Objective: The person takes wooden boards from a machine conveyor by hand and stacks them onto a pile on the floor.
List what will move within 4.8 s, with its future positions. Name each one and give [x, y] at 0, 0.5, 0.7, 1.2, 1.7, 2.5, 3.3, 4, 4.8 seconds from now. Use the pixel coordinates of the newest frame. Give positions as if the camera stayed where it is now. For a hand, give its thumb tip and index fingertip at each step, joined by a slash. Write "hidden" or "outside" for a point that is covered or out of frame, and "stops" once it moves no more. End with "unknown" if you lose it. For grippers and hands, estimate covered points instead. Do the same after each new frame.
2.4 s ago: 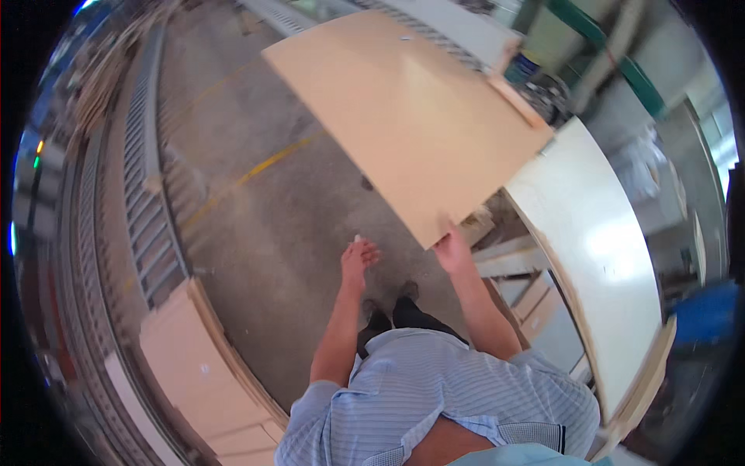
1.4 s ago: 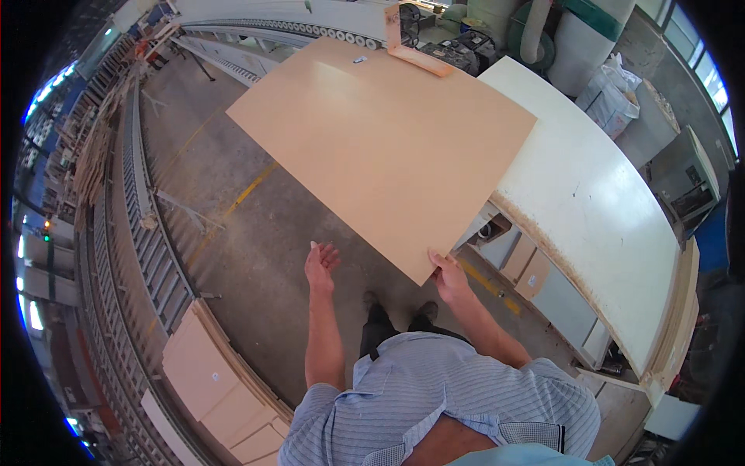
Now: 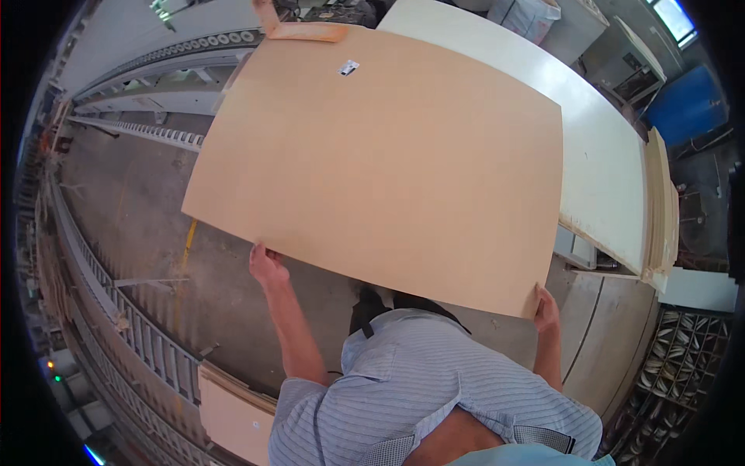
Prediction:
large tan wooden board with label: [384, 163] [401, 160] [398, 156] [385, 149] [382, 149] [387, 195] [442, 210] [593, 302] [620, 421]
left hand: [260, 241]/[261, 235] [270, 269]/[271, 269] [208, 248]/[199, 253] [206, 177]/[211, 187] [209, 175]/[211, 184] [213, 201]/[212, 209] [214, 168]/[218, 170] [399, 97]/[393, 88] [669, 391]/[666, 383]
right hand: [542, 285]/[530, 283] [564, 264]/[554, 270] [566, 245]/[559, 253] [578, 228]/[571, 240] [577, 224]/[572, 233] [571, 264]/[565, 270] [569, 265]/[560, 267] [576, 398]/[567, 388] unknown

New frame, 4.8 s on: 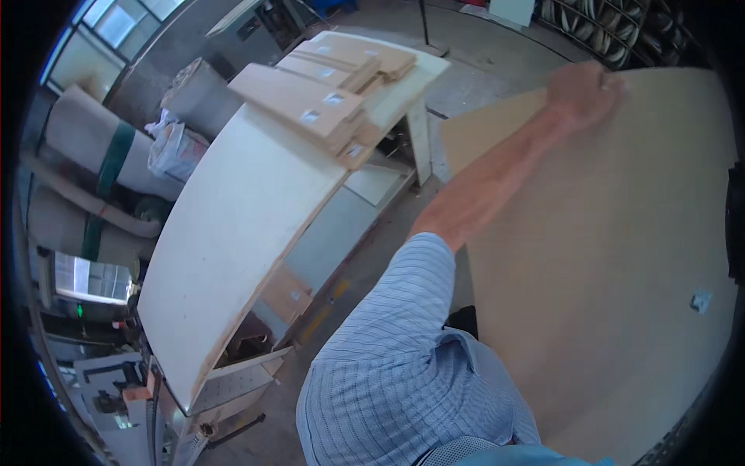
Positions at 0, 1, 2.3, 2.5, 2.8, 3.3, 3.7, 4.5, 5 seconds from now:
large tan wooden board with label: [605, 268] [654, 277] [689, 304] [691, 315] [686, 337] [676, 377] [667, 407] [650, 431] [634, 414]
left hand: [619, 89]/[597, 91] [689, 161]/[680, 160] [720, 229]/[715, 226] [719, 244]/[714, 242] [717, 280]/[714, 274] [705, 321]/[703, 314] [695, 361]/[692, 361] [682, 363]/[679, 360] [673, 365]/[672, 356]

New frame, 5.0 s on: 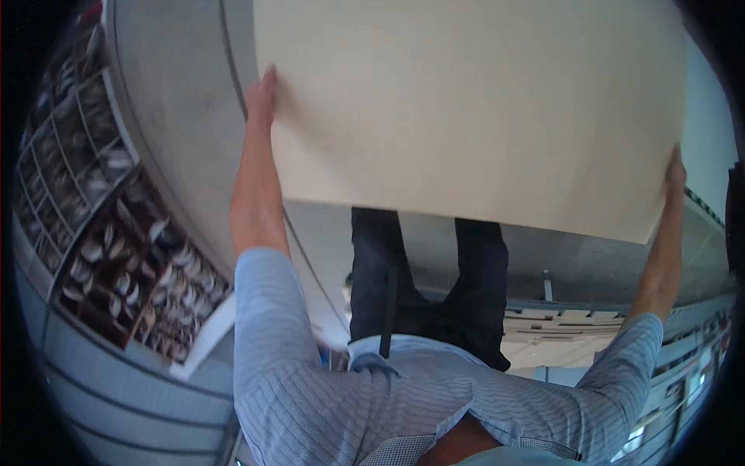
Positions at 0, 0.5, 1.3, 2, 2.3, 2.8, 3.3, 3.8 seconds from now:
large tan wooden board with label: [477, 93] [484, 49] [525, 13] [534, 30] [518, 281] stops
left hand: [274, 67]/[271, 79] [279, 77]/[277, 86] [334, 80]/[298, 68] [399, 151]/[385, 134] [301, 188]/[306, 182] [303, 250]/[305, 248] [305, 263]/[306, 261] [298, 281]/[299, 278]
right hand: [678, 145]/[675, 152] [677, 137]/[671, 140] [619, 164]/[626, 161] [482, 256]/[492, 253] [447, 194]/[455, 181] [410, 188]/[412, 181] [258, 194]/[258, 188] [204, 174]/[208, 172]

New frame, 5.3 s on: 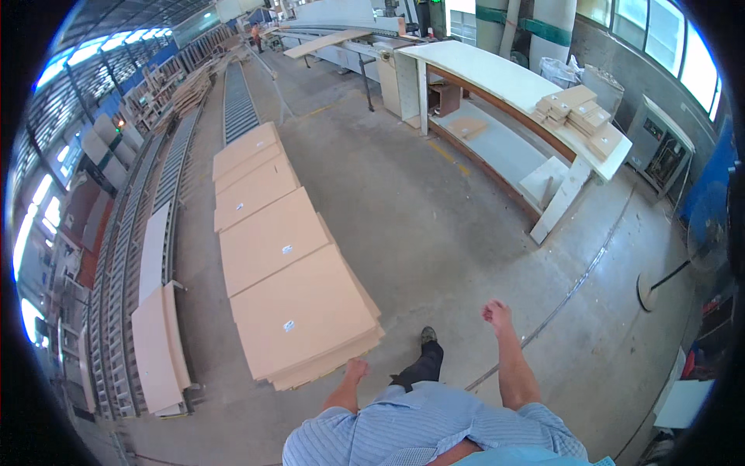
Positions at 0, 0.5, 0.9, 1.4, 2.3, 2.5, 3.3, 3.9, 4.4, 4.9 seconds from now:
large tan wooden board with label: [326, 42] [326, 42] [326, 42] [326, 42] [326, 42] [326, 42] [339, 49] [347, 57] [353, 46] [371, 43]
left hand: [369, 369]/[371, 368] [401, 248]/[403, 250] [365, 240]/[364, 240] [339, 187]/[339, 188] [294, 102]/[295, 107] [288, 88]/[289, 93] [309, 80]/[309, 83] [319, 78]/[318, 82] [315, 89]/[316, 92] [317, 86]/[320, 89]
right hand: [492, 306]/[489, 306] [507, 317]/[510, 318] [452, 167]/[451, 169] [416, 139]/[416, 143] [358, 62]/[357, 71] [358, 59]/[357, 66] [370, 61]/[368, 65] [386, 65]/[386, 71] [401, 65]/[396, 69] [406, 65]/[404, 69]

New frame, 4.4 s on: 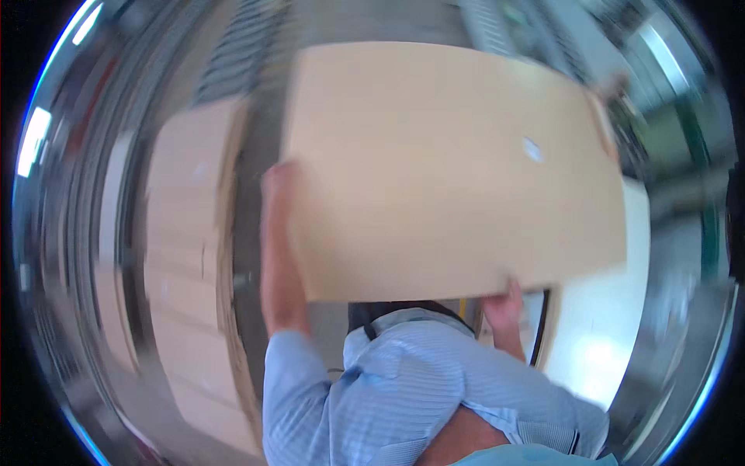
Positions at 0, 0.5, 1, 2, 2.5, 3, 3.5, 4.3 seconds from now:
large tan wooden board with label: [454, 175] [516, 238] [519, 314] [433, 333] [442, 330] [451, 320] [462, 316] [444, 324]
left hand: [307, 161]/[310, 168] [309, 170]/[312, 181] [291, 234]/[297, 250] [290, 281]/[293, 292] [278, 261]/[285, 271] [281, 265]/[288, 275] [285, 259]/[291, 267] [285, 266]/[286, 273]
right hand: [520, 281]/[508, 268] [526, 294]/[521, 282] [508, 349]/[503, 335] [506, 363]/[500, 352] [502, 363]/[497, 349] [537, 354]/[531, 339] [536, 353]/[532, 340] [540, 350]/[537, 337]

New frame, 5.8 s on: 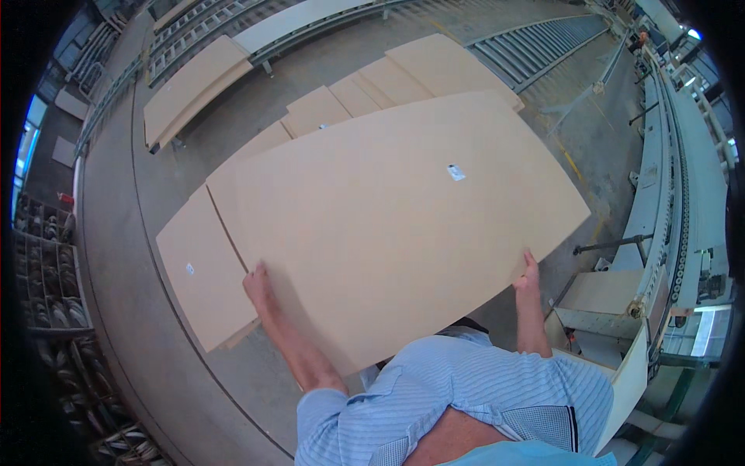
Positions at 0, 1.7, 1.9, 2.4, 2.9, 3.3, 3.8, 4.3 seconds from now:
large tan wooden board with label: [396, 216] [311, 183] [318, 189] [319, 192] [305, 195] [282, 200] [272, 220] [279, 214]
left hand: [262, 259]/[267, 271] [230, 244]/[235, 260] [230, 252]/[232, 259] [230, 248]/[239, 258] [222, 268]/[224, 276] [208, 266]/[213, 282] [249, 290]/[232, 299] [265, 249]/[243, 255]
right hand: [529, 252]/[521, 246] [423, 198]/[417, 204] [421, 204]/[411, 206] [426, 202]/[415, 203] [404, 201]/[391, 204] [389, 214]/[376, 219] [381, 237]/[397, 249] [389, 222]/[395, 235]

